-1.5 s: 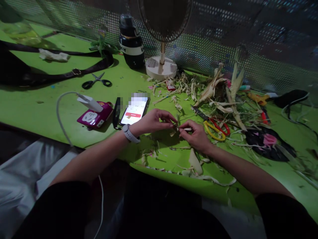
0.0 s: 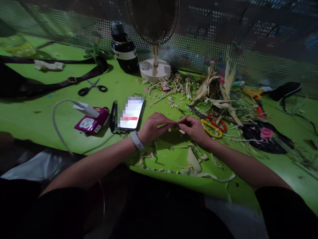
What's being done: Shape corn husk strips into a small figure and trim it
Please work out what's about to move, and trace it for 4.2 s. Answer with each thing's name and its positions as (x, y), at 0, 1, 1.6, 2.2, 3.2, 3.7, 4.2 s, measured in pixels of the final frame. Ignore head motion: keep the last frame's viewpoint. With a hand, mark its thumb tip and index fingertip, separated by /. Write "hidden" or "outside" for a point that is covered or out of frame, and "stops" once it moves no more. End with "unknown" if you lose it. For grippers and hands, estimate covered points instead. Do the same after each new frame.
right hand: (177, 126)/(178, 125) (177, 127)/(176, 128) (182, 126)/(184, 129) (192, 125)/(191, 125) (178, 130)/(180, 128) (184, 124)/(185, 125) (178, 128)/(181, 130)

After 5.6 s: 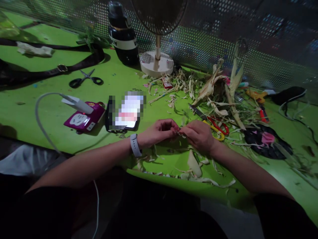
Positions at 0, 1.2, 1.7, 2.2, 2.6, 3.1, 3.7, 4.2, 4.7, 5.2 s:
small corn husk figure: (179, 131) (178, 132) (178, 128) (177, 128) (179, 133) (179, 131) (180, 123) (180, 117) (180, 130) (190, 140)
left hand: (180, 134)/(178, 132) (182, 135)/(179, 135) (176, 127)/(173, 128) (178, 128)/(173, 129) (177, 129)/(177, 121) (177, 132)/(180, 128) (171, 124)/(170, 126) (172, 118)/(167, 123) (178, 131)/(172, 135) (165, 103)/(167, 111)
right hand: (181, 133)/(178, 133) (176, 129)/(179, 130) (177, 131)/(178, 128) (178, 131)/(176, 130) (183, 132)/(183, 133) (182, 131)/(182, 130) (186, 119)/(185, 119) (188, 114)/(193, 118) (186, 119)/(191, 125) (192, 130)/(199, 133)

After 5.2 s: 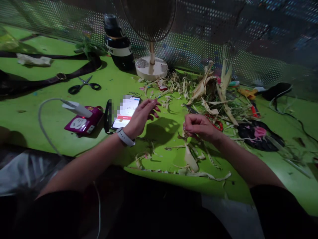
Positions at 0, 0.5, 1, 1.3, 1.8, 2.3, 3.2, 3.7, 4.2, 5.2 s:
small corn husk figure: (184, 136) (178, 130) (166, 114) (164, 107) (171, 112) (174, 117) (173, 115) (173, 115) (174, 117) (172, 120)
left hand: (160, 104)/(162, 111) (178, 129)/(180, 128) (168, 117)/(164, 106) (162, 110)/(157, 100) (171, 119)/(168, 107) (172, 122)/(170, 113) (172, 120)/(170, 113) (172, 121)/(171, 114) (173, 123)/(173, 116) (170, 118)/(170, 117)
right hand: (185, 127)/(192, 129) (186, 127)/(190, 126) (178, 131)/(181, 133) (184, 117)/(184, 118) (184, 115)/(186, 111) (176, 123)/(176, 121) (179, 125)/(175, 116) (175, 123)/(174, 116) (181, 123)/(176, 122) (179, 125)/(174, 125)

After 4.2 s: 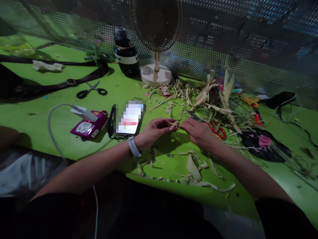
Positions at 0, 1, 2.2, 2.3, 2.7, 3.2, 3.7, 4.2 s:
small corn husk figure: (177, 123) (175, 127) (174, 122) (174, 122) (190, 110) (194, 104) (189, 110) (191, 119)
left hand: (176, 130)/(176, 122) (174, 124)/(173, 123) (177, 126)/(174, 130) (177, 128)/(174, 131) (171, 119)/(172, 109) (192, 107)/(184, 108) (189, 106)/(188, 109) (191, 117)/(188, 123)
right hand: (184, 129)/(179, 128) (182, 131)/(177, 131) (180, 128)/(177, 129) (180, 129)/(178, 127) (196, 114)/(193, 112) (200, 109)/(197, 104) (183, 121)/(180, 116) (191, 118)/(197, 123)

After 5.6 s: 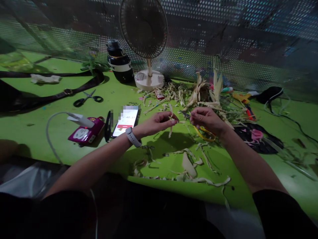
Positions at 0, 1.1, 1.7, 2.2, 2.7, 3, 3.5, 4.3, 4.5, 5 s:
small corn husk figure: (172, 121) (160, 111) (159, 109) (158, 109) (164, 113) (165, 115) (166, 115) (168, 117) (165, 114) (161, 111)
large scissors with yellow and red handles: (198, 126) (198, 122) (205, 129) (194, 122) (191, 126) (190, 126) (190, 128) (190, 129) (194, 124) (191, 124)
left hand: (178, 122)/(175, 124) (163, 109)/(163, 112) (163, 110)/(162, 111) (162, 109)/(160, 108) (166, 116)/(167, 114) (169, 118)/(169, 118) (168, 118)/(169, 117) (170, 118)/(171, 118) (168, 116)/(168, 115) (166, 113)/(164, 110)
right hand: (190, 115)/(190, 120) (207, 130)/(205, 123) (210, 142)/(214, 139) (189, 129)/(194, 130) (185, 132)/(191, 132) (185, 133)/(190, 133) (185, 133)/(189, 133) (186, 132)/(193, 138) (190, 129)/(194, 134) (187, 132)/(196, 123)

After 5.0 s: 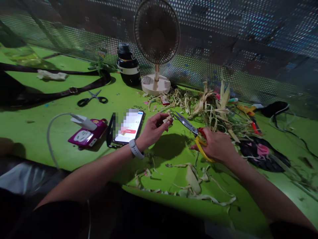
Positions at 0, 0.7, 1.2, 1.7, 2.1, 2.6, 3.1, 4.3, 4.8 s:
small corn husk figure: (168, 119) (169, 118) (168, 118) (168, 118) (169, 119) (169, 120) (173, 122) (173, 125) (174, 126)
large scissors with yellow and red handles: (197, 134) (196, 134) (199, 133) (197, 142) (197, 143) (197, 141) (192, 139) (191, 146) (191, 146)
left hand: (174, 122)/(171, 118) (173, 122)/(172, 121) (172, 120)/(168, 117) (170, 121)/(165, 115) (171, 124)/(164, 117) (172, 122)/(166, 118) (172, 121)/(172, 120) (179, 129)/(176, 129) (176, 127)/(172, 136)
right hand: (192, 142)/(202, 133) (193, 140)/(202, 134) (194, 138)/(200, 137) (198, 147)/(198, 154) (198, 146)/(194, 157) (196, 145)/(197, 154) (194, 144)/(199, 141) (176, 129)/(179, 136) (179, 129)/(176, 127)

